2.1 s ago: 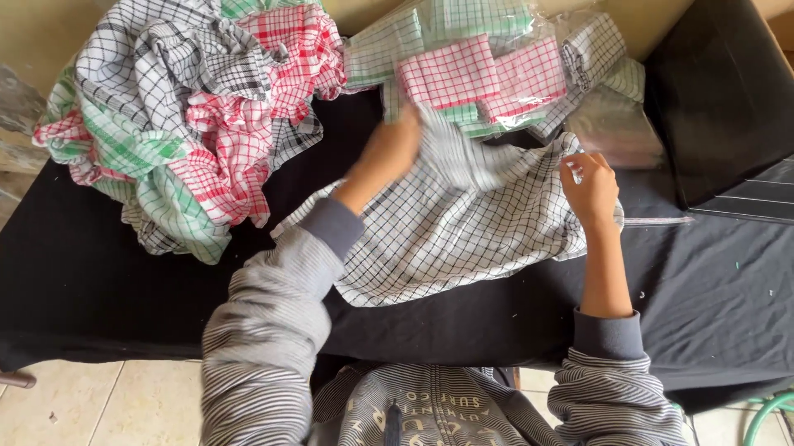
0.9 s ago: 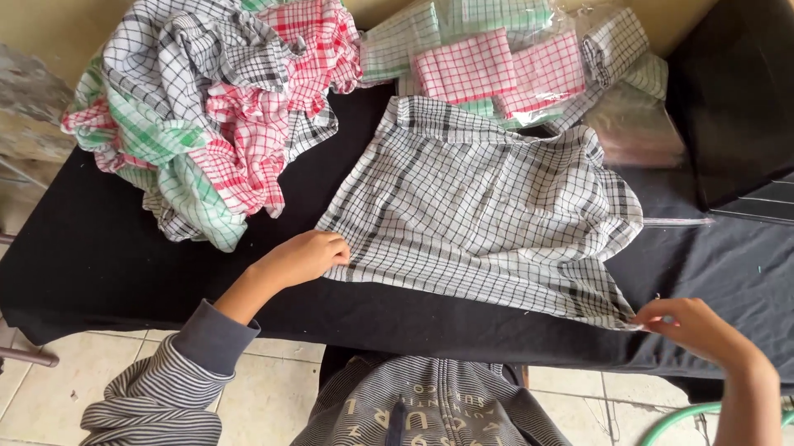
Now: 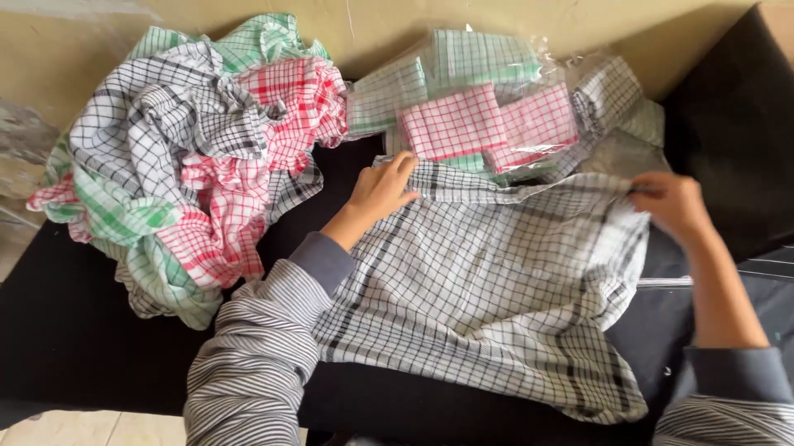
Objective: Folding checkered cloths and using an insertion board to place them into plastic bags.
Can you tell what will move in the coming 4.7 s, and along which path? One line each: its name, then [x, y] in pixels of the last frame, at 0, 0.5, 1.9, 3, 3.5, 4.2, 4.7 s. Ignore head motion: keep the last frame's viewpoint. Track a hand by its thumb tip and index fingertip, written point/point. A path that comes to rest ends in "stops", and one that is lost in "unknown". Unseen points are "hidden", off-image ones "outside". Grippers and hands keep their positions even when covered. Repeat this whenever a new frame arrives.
black-and-white checkered cloth: [484, 282] [479, 260] [460, 291] [452, 258] [455, 257] [464, 252] [470, 245]
left hand: [419, 196]/[413, 160] [379, 128]/[380, 128] [284, 357]/[298, 364] [301, 219]/[298, 215] [418, 301]/[435, 281] [405, 218]/[384, 235] [363, 166]/[370, 164]
right hand: [632, 198]/[630, 183] [614, 153]/[615, 140] [626, 434]/[619, 426] [626, 234]/[637, 221] [463, 283]/[459, 253] [585, 206]/[586, 183] [573, 185]/[565, 179]

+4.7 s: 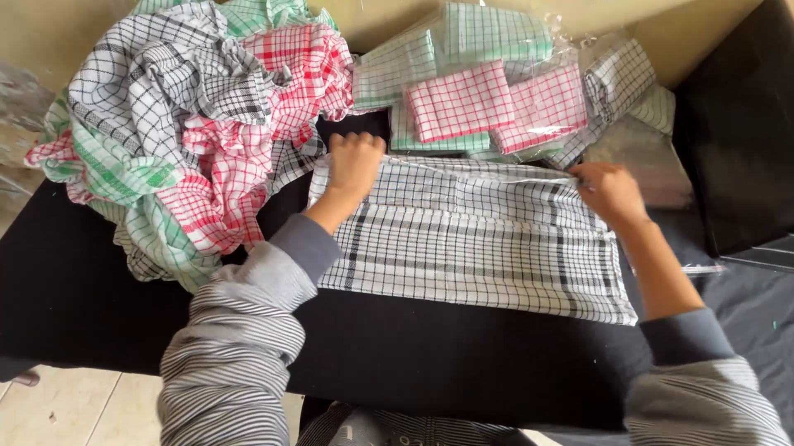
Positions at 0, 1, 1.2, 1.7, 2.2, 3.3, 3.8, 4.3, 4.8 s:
black-and-white checkered cloth: [471, 235] [451, 259] [452, 255] [454, 256] [453, 253] [507, 265] [518, 267] stops
left hand: [366, 151]/[373, 149] [297, 255]/[307, 266] [295, 264]/[309, 270] [429, 261]/[435, 243] [339, 226]/[326, 201] [491, 235]/[473, 179] [454, 275]/[457, 237] [456, 262]/[451, 216] [463, 292]/[463, 244]
right hand: [578, 178]/[570, 172] [618, 297]/[607, 301] [618, 303]/[603, 300] [459, 260]/[450, 251] [573, 257]/[583, 233] [481, 218]/[452, 211] [504, 250]/[497, 232] [528, 248]/[545, 206] [503, 231]/[500, 200]

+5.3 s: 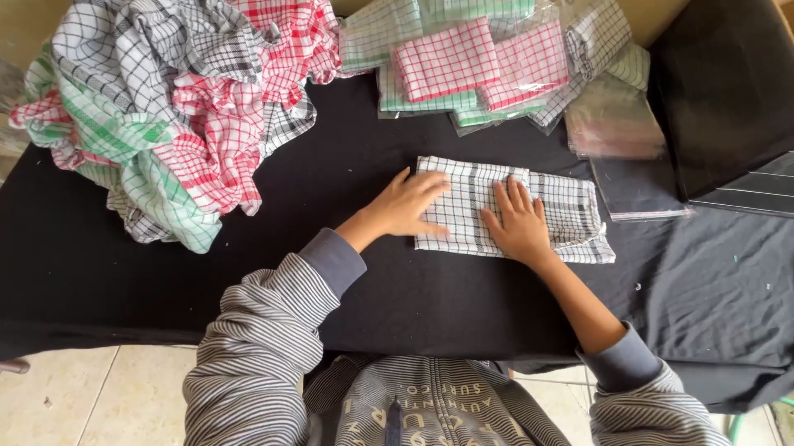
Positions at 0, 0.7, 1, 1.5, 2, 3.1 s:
black-and-white checkered cloth: [506, 208] [507, 210] [513, 212] [513, 212] [522, 212] [520, 217]
left hand: [452, 235]/[451, 186] [441, 182]/[416, 171] [442, 214]/[439, 175] [469, 204]/[450, 159] [489, 227]/[496, 196] [503, 253]/[481, 198]
right hand: [481, 207]/[497, 185] [509, 192]/[518, 170] [471, 170]/[480, 156] [495, 180]/[467, 169] [528, 176]/[493, 179] [508, 224]/[515, 198]

